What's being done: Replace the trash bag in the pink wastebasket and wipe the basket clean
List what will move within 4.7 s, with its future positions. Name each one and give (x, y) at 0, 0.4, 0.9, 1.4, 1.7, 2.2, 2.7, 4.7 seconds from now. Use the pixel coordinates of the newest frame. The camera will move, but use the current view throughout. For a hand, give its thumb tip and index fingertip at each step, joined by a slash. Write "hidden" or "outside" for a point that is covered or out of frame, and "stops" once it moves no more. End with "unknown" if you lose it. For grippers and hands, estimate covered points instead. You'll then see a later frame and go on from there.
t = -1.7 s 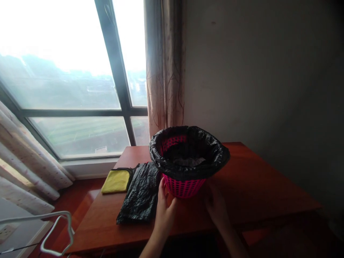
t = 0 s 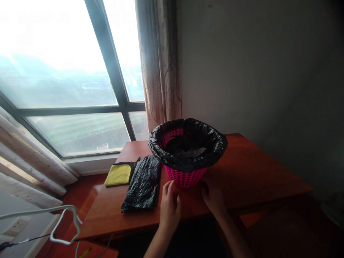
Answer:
left hand: (177, 196)/(175, 179) (179, 199)/(179, 181) (179, 198)/(179, 181) (176, 194)/(176, 180) (170, 190)/(170, 178) (173, 192)/(166, 178) (151, 152)/(152, 151) (158, 114)/(158, 114)
right hand: (206, 188)/(200, 179) (205, 186)/(200, 177) (206, 187)/(201, 177) (206, 188)/(200, 180) (205, 187)/(199, 181) (204, 188)/(198, 181) (225, 146)/(221, 147) (203, 123)/(203, 126)

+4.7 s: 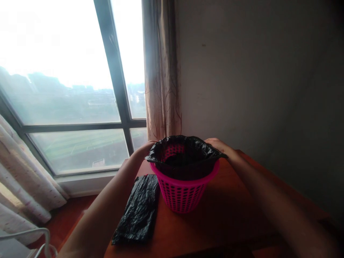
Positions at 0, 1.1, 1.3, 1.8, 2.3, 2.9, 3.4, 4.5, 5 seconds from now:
left hand: (159, 133)/(159, 132) (162, 133)/(163, 132) (166, 131)/(167, 129) (157, 135)/(156, 133) (150, 143)/(149, 147) (150, 145)/(148, 147) unknown
right hand: (203, 141)/(203, 144) (201, 132)/(199, 132) (198, 129)/(195, 129) (210, 131)/(207, 131) (217, 141)/(217, 149) (218, 148)/(220, 154) (217, 106)/(219, 109) (180, 101)/(183, 98) (181, 98)/(182, 97)

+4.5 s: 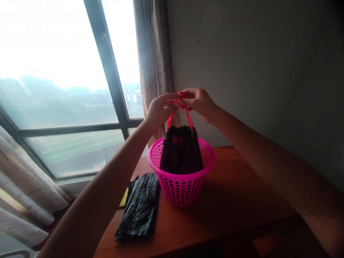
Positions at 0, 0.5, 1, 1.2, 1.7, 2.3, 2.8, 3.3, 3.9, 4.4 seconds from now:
left hand: (180, 108)/(179, 98) (196, 137)/(194, 135) (186, 125)/(185, 125) (189, 123)/(187, 122) (188, 125)/(190, 126) (190, 121)/(188, 135) (181, 119)/(179, 123) (181, 122)/(177, 129) (185, 135)/(183, 135) (182, 127)/(182, 128)
right hand: (175, 100)/(178, 97) (176, 98)/(177, 96) (189, 87)/(188, 90) (189, 87)/(189, 89) (181, 94)/(180, 96) (177, 111)/(179, 115) (177, 124)/(184, 132) (180, 128)/(189, 134) stops

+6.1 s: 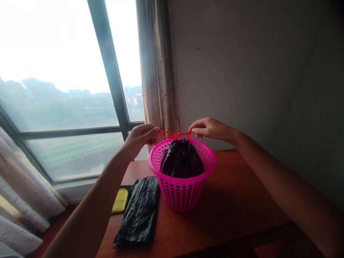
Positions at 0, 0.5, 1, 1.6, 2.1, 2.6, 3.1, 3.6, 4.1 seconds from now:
black trash bag with red drawstrings: (182, 159) (181, 158) (182, 154) (183, 160) (181, 162) (179, 167) (180, 143) (232, 80) (247, 147)
left hand: (160, 129)/(159, 135) (157, 128)/(155, 135) (155, 112)/(154, 118) (144, 145)/(145, 144) (141, 184)/(141, 182) (172, 223)/(173, 224) (177, 232)/(181, 235) stops
right hand: (193, 133)/(189, 135) (193, 128)/(192, 130) (193, 111)/(194, 115) (206, 138)/(204, 132) (178, 167)/(170, 139) (179, 171)/(174, 169) (186, 117)/(189, 115) (235, 31)/(247, 32) (253, 115)/(253, 115)

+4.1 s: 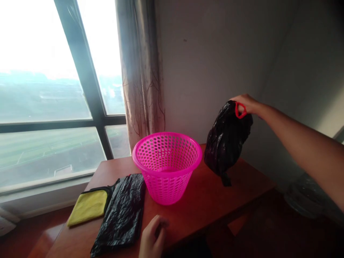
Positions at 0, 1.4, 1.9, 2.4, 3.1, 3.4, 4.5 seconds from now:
black trash bag with red drawstrings: (228, 140) (219, 161) (221, 159) stops
folded black trash bag: (121, 214) (121, 214) (121, 214) (121, 214) (126, 205) (129, 199) (133, 202)
yellow cloth with black trim: (89, 207) (89, 207) (89, 207) (89, 207) (89, 207) (89, 207) (81, 212)
left hand: (165, 226)/(168, 230) (168, 227)/(171, 230) (166, 229)/(170, 232) (163, 230)/(168, 230) (137, 221)/(140, 209) (144, 209)/(145, 199) (82, 216)/(63, 225)
right hand: (233, 111)/(233, 111) (216, 151)/(215, 150) (231, 140)/(225, 133) (202, 190)/(200, 192) (196, 199)/(193, 199) stops

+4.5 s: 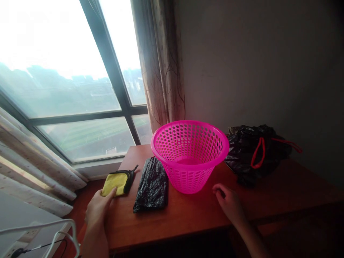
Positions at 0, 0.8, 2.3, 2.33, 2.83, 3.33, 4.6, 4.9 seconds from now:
yellow cloth with black trim: (117, 184) (149, 215) (184, 245) (183, 246) (182, 246) (181, 241) (199, 160) (185, 167)
left hand: (117, 187)/(106, 191) (139, 213)/(132, 198) (174, 240)/(176, 232) (174, 238)/(176, 230) (176, 231)/(178, 226) (177, 228)/(177, 224) (184, 237)/(186, 247) (183, 235)/(185, 242)
right hand: (218, 192)/(213, 193) (202, 206)/(197, 209) (188, 224)/(187, 216) (188, 224)/(187, 216) (188, 219)/(183, 217) (184, 223)/(183, 217) (213, 175)/(207, 151) (191, 211)/(191, 162)

